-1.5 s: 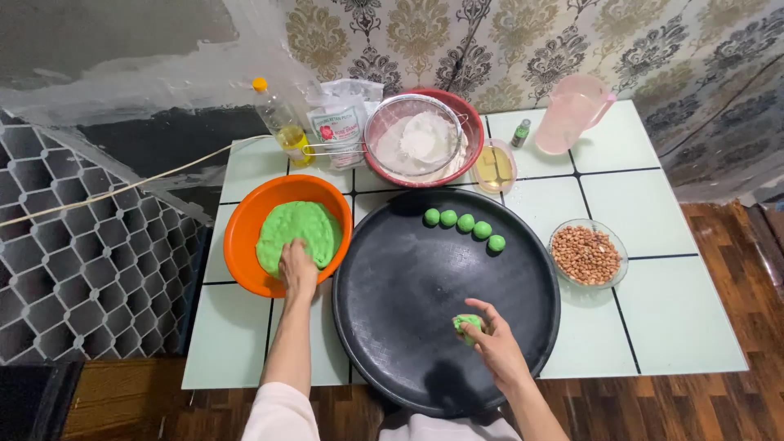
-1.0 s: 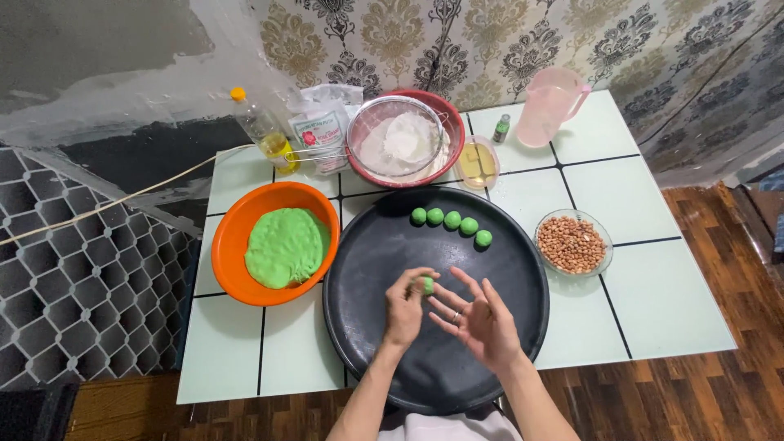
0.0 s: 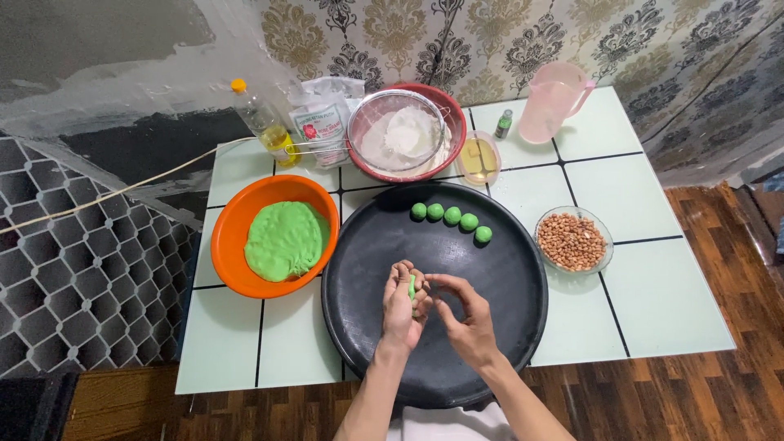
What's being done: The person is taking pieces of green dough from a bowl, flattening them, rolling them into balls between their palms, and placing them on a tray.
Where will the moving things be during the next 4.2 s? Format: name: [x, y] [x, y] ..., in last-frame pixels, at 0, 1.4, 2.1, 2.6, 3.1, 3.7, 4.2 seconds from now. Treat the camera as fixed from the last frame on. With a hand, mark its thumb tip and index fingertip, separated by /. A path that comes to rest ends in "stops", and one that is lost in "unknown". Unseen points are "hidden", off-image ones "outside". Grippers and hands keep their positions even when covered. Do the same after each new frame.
small piece of green dough: [412, 288] [420, 283] [417, 290] [423, 311] [424, 306] [417, 300] [431, 294]
left hand: [402, 264]/[412, 268] [405, 272]/[419, 244] [405, 266]/[406, 248] [385, 282]/[388, 233] [397, 286]/[389, 229] [392, 274]/[383, 225] [435, 291]/[440, 272]
right hand: [436, 301]/[430, 278] [424, 303]/[443, 262] [466, 256]/[467, 230] [451, 302]/[440, 243] [442, 290]/[440, 242] [433, 315]/[438, 254] [495, 238]/[498, 224]

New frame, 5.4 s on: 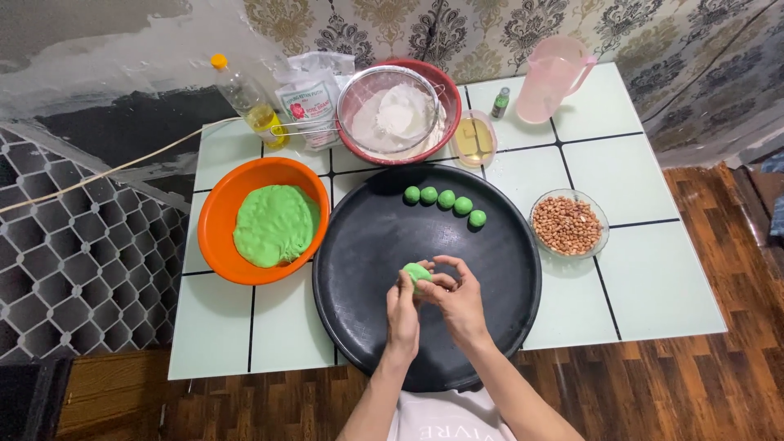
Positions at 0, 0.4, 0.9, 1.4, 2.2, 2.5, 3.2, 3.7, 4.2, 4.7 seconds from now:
left hand: [402, 269]/[431, 263] [411, 267]/[424, 269] [373, 269]/[416, 259] [407, 276]/[408, 270] [432, 286]/[411, 256] [410, 272]/[408, 266] [401, 270]/[404, 266] [408, 270]/[416, 271] [419, 291]/[424, 271] [376, 282]/[408, 268]
right hand: [418, 283]/[434, 257] [414, 289]/[432, 257] [423, 281]/[431, 255] [425, 279]/[431, 249] [422, 287]/[419, 247] [414, 280]/[430, 239] [423, 276]/[429, 247] [424, 288]/[432, 251] [427, 289]/[420, 264] [420, 285]/[428, 254]

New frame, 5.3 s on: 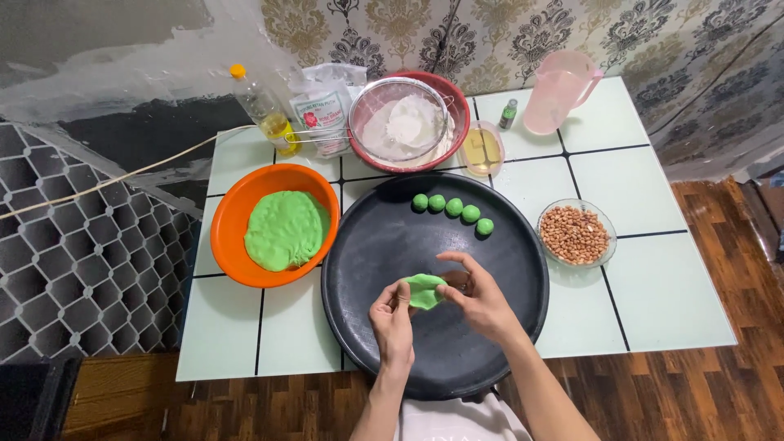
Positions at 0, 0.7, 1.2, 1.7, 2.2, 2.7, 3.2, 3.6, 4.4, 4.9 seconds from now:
small piece of green dough: [424, 292] [427, 301] [426, 291] [419, 301] [427, 291] [411, 281] [424, 300] [424, 298] [392, 287] [396, 292]
left hand: [404, 283]/[412, 279] [427, 299]/[426, 287] [408, 291]/[407, 279] [412, 285]/[414, 286] [412, 290]/[413, 282] [413, 287]/[415, 271] [424, 301]/[421, 284] [432, 306]/[428, 279] [374, 283]/[396, 272] [352, 288]/[406, 289]
right hand: [437, 285]/[434, 261] [426, 295]/[420, 271] [437, 285]/[441, 258] [428, 293]/[427, 265] [446, 282]/[450, 259] [419, 318]/[416, 274] [427, 298]/[429, 275] [433, 293]/[435, 273] [436, 297]/[430, 287] [438, 295]/[431, 285]

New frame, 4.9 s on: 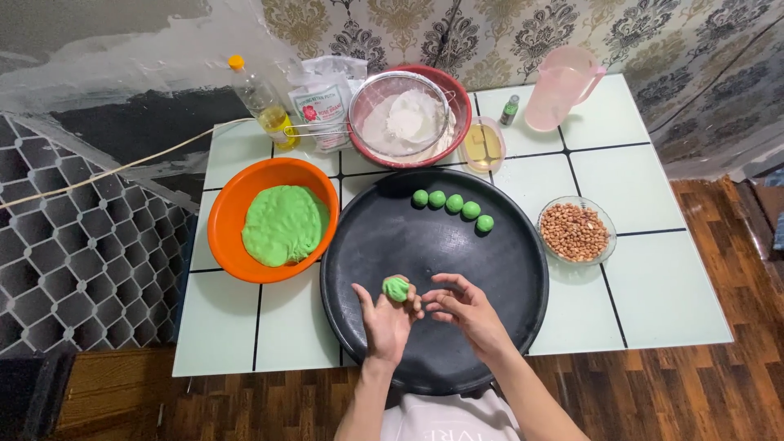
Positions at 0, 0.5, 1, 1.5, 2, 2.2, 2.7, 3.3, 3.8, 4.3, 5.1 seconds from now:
small piece of green dough: [396, 288] [395, 288] [426, 295] [441, 288] [409, 287] [398, 283] [389, 284] [400, 305] [418, 318] [419, 320] [411, 320]
left hand: [351, 284]/[406, 286] [389, 278]/[409, 280] [376, 302]/[426, 266] [395, 299]/[405, 264] [404, 287]/[416, 251] [400, 277]/[405, 267] [362, 274]/[408, 265] [393, 291]/[383, 272] [404, 291]/[415, 302] [408, 292]/[418, 300] [403, 298]/[413, 296]
right hand: [438, 291]/[431, 281] [444, 285]/[441, 272] [417, 301]/[424, 266] [434, 298]/[450, 266] [409, 317]/[425, 260] [442, 298]/[462, 260] [439, 291]/[438, 272] [409, 318]/[407, 297] [430, 316]/[428, 305] [470, 274]/[460, 260] [498, 181]/[485, 143]

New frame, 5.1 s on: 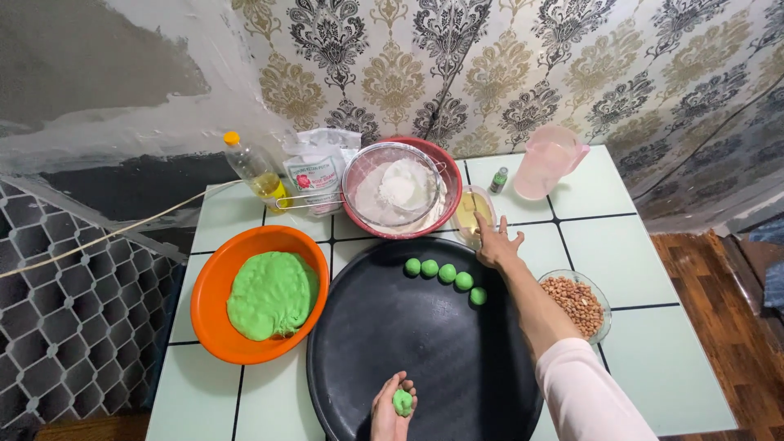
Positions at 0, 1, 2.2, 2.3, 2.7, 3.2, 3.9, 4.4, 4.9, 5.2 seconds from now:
small piece of green dough: [402, 402] [401, 339] [393, 353] [385, 356] [397, 353] [394, 361] [404, 363] [400, 371] [401, 385] [395, 387]
left hand: [393, 376]/[404, 374] [359, 331]/[396, 307] [388, 350]/[396, 329] [394, 360]/[389, 338] [398, 349]/[409, 342] [392, 351]/[403, 342] [401, 361]/[405, 344] [395, 361]/[414, 360] [389, 366]/[409, 373] [400, 378]/[404, 368]
right hand: [490, 254]/[475, 214] [423, 391]/[397, 358] [417, 379]/[411, 347] [414, 385]/[413, 356] [432, 368]/[427, 351] [451, 362]/[442, 347] [444, 384]/[437, 357] [445, 387]/[440, 358] [441, 397]/[434, 377] [438, 400]/[431, 381]

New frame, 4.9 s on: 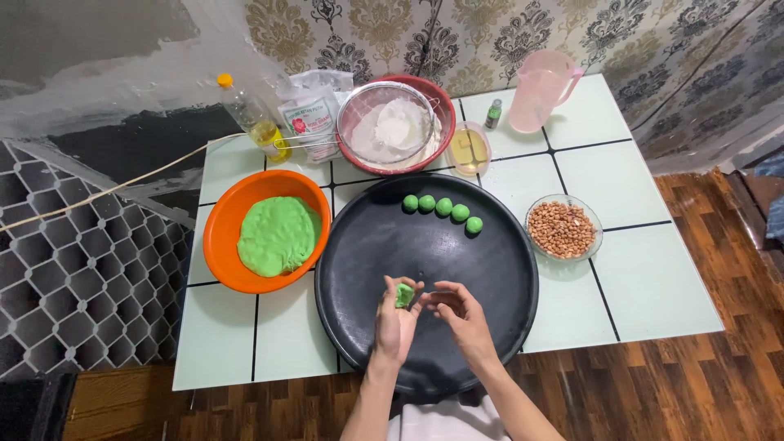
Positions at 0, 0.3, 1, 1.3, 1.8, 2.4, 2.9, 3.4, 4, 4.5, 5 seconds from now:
small piece of green dough: [403, 295] [399, 300] [396, 295] [415, 297] [419, 293] [387, 285] [397, 292] [398, 289] [399, 286] [424, 285] [404, 300]
left hand: [391, 280]/[410, 285] [403, 293]/[406, 283] [397, 287]/[403, 274] [368, 289]/[417, 265] [419, 294]/[425, 276] [395, 293]/[399, 278] [388, 278]/[403, 277] [390, 276]/[402, 275] [401, 280]/[407, 265] [365, 284]/[448, 289] [396, 274]/[411, 261]
right hand: [440, 301]/[433, 286] [438, 305]/[431, 290] [424, 308]/[421, 282] [406, 311]/[420, 273] [430, 288]/[431, 266] [428, 297]/[424, 280] [433, 293]/[430, 283] [435, 294]/[432, 279] [436, 294]/[433, 276] [430, 308]/[424, 266] [400, 333]/[403, 280]

